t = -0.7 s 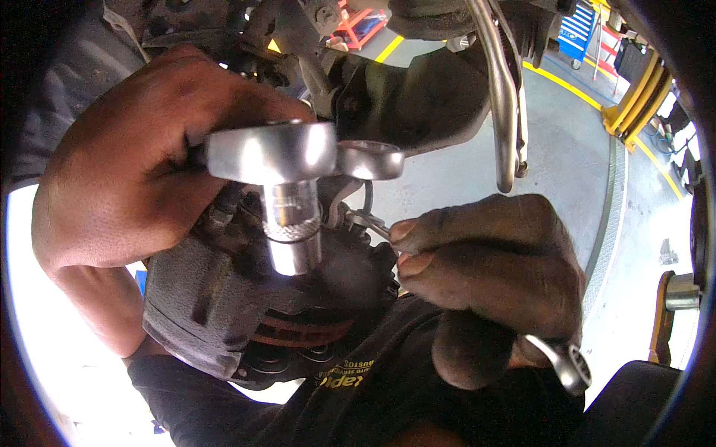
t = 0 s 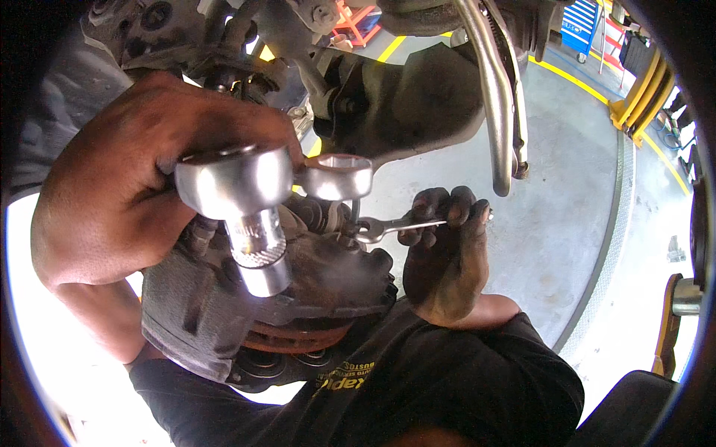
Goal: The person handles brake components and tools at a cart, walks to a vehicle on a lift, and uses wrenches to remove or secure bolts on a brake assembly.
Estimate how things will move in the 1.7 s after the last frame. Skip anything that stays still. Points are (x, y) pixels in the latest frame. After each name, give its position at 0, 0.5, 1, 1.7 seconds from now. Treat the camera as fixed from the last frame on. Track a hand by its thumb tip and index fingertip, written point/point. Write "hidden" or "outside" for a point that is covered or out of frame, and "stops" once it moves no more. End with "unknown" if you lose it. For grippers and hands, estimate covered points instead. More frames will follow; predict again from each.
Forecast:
socket ratchet and ring wrench bunch: (255, 192) (243, 199) (254, 197) (303, 204)
small combination wrench: (416, 225) (368, 210) (379, 215) (433, 197)
left hand: (216, 196)/(257, 139) (213, 219)/(256, 163) (228, 207)/(272, 159) (231, 201)/(280, 168)
right hand: (497, 207)/(456, 215) (401, 182)/(377, 190) (431, 191)/(402, 201) (418, 216)/(400, 213)

